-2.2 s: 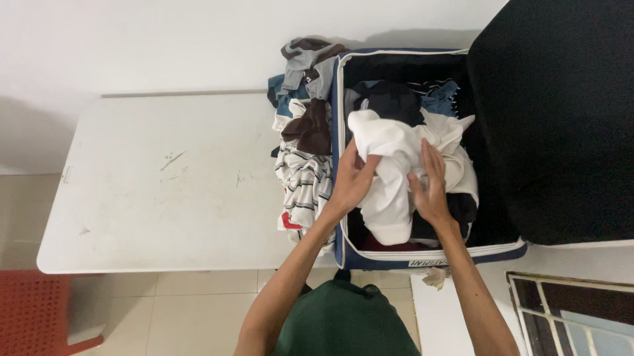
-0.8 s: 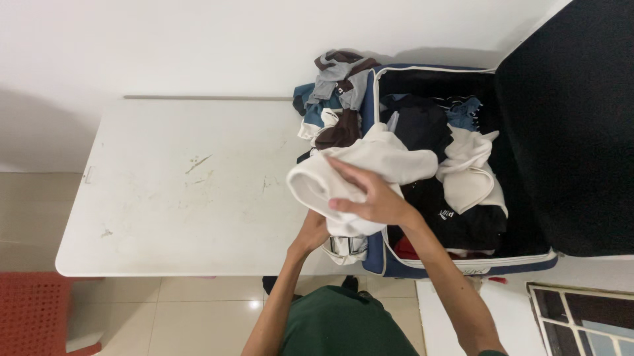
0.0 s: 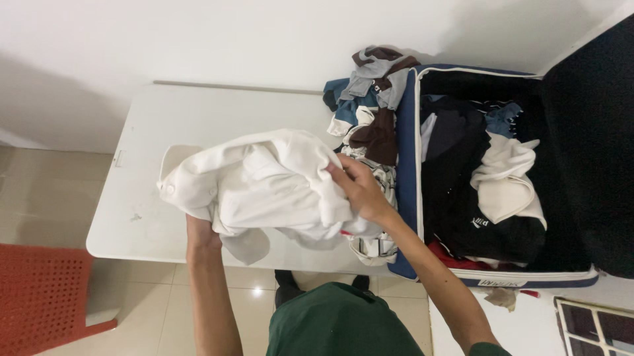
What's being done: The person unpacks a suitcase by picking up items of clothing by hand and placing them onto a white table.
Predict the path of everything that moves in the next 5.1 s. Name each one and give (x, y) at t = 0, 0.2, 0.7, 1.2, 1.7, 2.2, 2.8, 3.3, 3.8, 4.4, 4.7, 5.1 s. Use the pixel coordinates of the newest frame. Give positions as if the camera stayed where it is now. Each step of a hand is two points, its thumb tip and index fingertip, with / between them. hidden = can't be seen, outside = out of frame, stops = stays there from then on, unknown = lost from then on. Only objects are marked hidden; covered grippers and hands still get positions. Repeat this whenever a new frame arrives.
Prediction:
white garment with small black logo: (267, 188) (278, 179) (381, 145) (367, 142) (371, 149) (371, 155) (355, 145) stops
black garment with white outline graphic: hidden hidden hidden hidden hidden hidden (445, 192) (447, 182) (498, 171) (505, 119) (438, 164) (383, 155)
left hand: (196, 184)/(206, 170) (195, 173)/(227, 160) (363, 130)/(372, 135) (356, 208)/(336, 193) (385, 223)/(373, 215) (374, 216)/(357, 173) (390, 189)/(389, 184) (438, 205)/(439, 193) (464, 221)/(443, 180) (433, 134)/(432, 136) (387, 154)/(397, 149) (327, 138)/(350, 134)
right hand: (329, 170)/(320, 171) (341, 149)/(329, 147) (398, 131)/(411, 111) (370, 171)/(371, 135) (377, 173)/(370, 141) (378, 183)/(372, 144) (447, 162)/(443, 153) (456, 171)/(461, 172) (550, 125)/(544, 134) (604, 79)/(601, 85) (495, 136)/(498, 121) (438, 149)/(440, 128)

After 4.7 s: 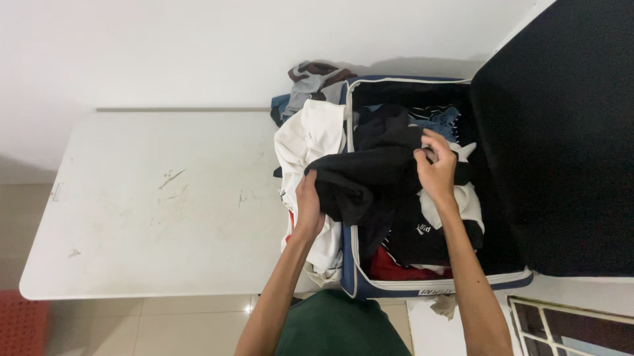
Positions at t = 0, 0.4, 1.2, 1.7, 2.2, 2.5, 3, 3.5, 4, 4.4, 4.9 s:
black garment with white outline graphic: (362, 178) (298, 173) (302, 146) (235, 194) (186, 200) (202, 205) (197, 208) (193, 199) (204, 202) (292, 213) (314, 200)
left hand: (311, 171)/(323, 165) (219, 163)/(246, 157) (223, 177)/(234, 170) (199, 193)/(219, 183) (98, 199)/(116, 186) (172, 220)/(161, 216) (144, 204)/(143, 196) (142, 184)/(133, 152) (172, 165)/(168, 145) (253, 208)/(255, 190) (306, 251)/(284, 228)
right hand: (414, 148)/(414, 133) (364, 163)/(366, 142) (317, 82)/(315, 68) (215, 159)/(216, 156) (235, 193)/(239, 185) (224, 215)/(230, 197) (226, 222)/(228, 212) (203, 188)/(200, 185) (197, 200)/(208, 181) (297, 192)/(299, 182) (324, 200)/(332, 162)

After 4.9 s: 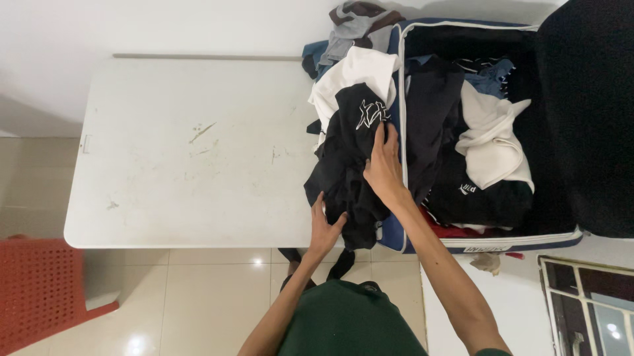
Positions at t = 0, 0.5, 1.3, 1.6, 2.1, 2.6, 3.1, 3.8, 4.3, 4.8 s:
dark navy garment: (431, 119) (431, 119) (431, 119) (431, 119) (436, 125) (460, 71) (213, 155) (210, 179) (229, 156) (230, 147)
left hand: (346, 216)/(321, 192) (365, 220)/(338, 178) (359, 199)/(343, 178) (389, 185)/(383, 166) (376, 218)/(375, 209) (368, 178)/(356, 154) (151, 174)/(166, 152) (242, 167)/(235, 150) (226, 176)/(196, 141) (192, 135)/(209, 140)
right hand: (370, 162)/(383, 120) (372, 169)/(360, 126) (372, 161)/(372, 140) (415, 142)/(428, 123) (447, 127)/(446, 127) (534, 46)/(529, 29) (245, 162)/(227, 129) (246, 170)/(239, 151) (230, 125)/(225, 119) (253, 134)/(253, 127)

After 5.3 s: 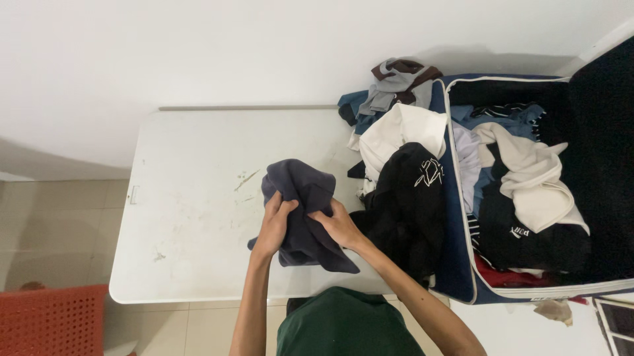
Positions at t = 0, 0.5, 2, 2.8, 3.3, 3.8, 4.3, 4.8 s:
dark navy garment: (302, 213) (377, 172) (405, 120) stops
pale lavender shirt: (466, 163) (466, 163) (466, 163) (466, 163) (475, 156) (571, 100) (595, 138) (397, 173)
left hand: (291, 201)/(291, 192) (331, 206)/(325, 191) (422, 174)/(423, 134) (419, 184)/(414, 164) (423, 185)/(416, 166) (423, 188)/(416, 168) (423, 192)/(413, 170) (384, 184)/(377, 164)
right hand: (310, 214)/(307, 206) (397, 121)/(387, 123) (391, 104)/(416, 70) (478, 135)/(486, 116) (495, 143)/(498, 140) (604, 93)/(610, 85) outside (428, 165)/(431, 133)

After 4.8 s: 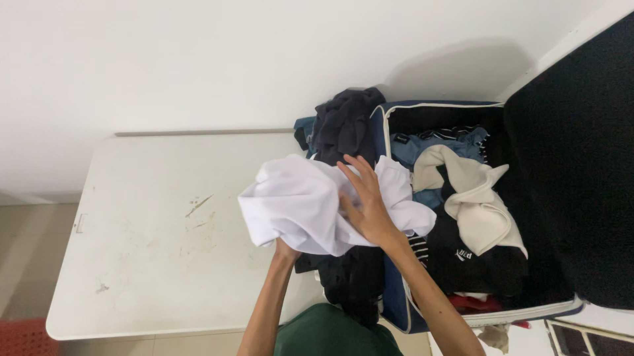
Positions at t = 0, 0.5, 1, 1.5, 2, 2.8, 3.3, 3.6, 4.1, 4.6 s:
pale lavender shirt: (322, 203) (299, 217) (296, 227) (291, 225) (300, 211) (356, 107) (354, 131) (351, 132) (348, 134) (350, 129)
left hand: (310, 213)/(307, 193) (243, 214)/(240, 192) (208, 234)/(199, 209) (178, 251)/(179, 232) (178, 197)/(210, 179) (334, 93)/(330, 85) (352, 100)/(353, 72) (355, 109)/(362, 88) (346, 113)/(347, 98) (341, 174)/(334, 153)
right hand: (340, 197)/(339, 166) (331, 218)/(335, 191) (330, 234)/(331, 213) (342, 211)/(336, 193) (317, 240)/(316, 215) (365, 120)/(387, 87) (349, 154)/(356, 109) (347, 143)/(351, 109) (350, 147)/(355, 116) (354, 154)/(360, 126)

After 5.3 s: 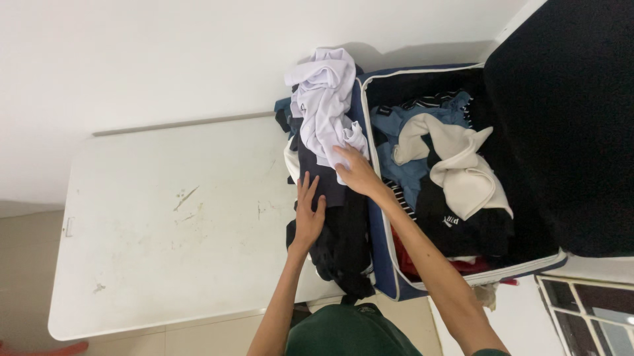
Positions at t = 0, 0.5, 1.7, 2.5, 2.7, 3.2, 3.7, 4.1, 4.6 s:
cream garment: (461, 166) (457, 158) (422, 182) (294, 194) (291, 199) (293, 199) (306, 168) (340, 160) (340, 163)
black garment with small white lettering: (463, 229) (463, 229) (461, 246) (397, 146) (395, 143) (404, 191) stops
left hand: (323, 196)/(318, 175) (342, 203)/(333, 185) (404, 186)/(396, 158) (232, 217)/(246, 194) (201, 224)/(219, 202) (200, 239)/(222, 225) (196, 144)/(218, 121) (321, 131)/(304, 124) (311, 99)/(303, 95)
right hand: (337, 164)/(334, 145) (453, 165)/(469, 151) (418, 136)/(406, 129) (386, 210)/(386, 152) (383, 189)/(386, 167) (320, 184)/(316, 162) (369, 184)/(348, 185) (357, 204)/(385, 171) (343, 210)/(355, 173)

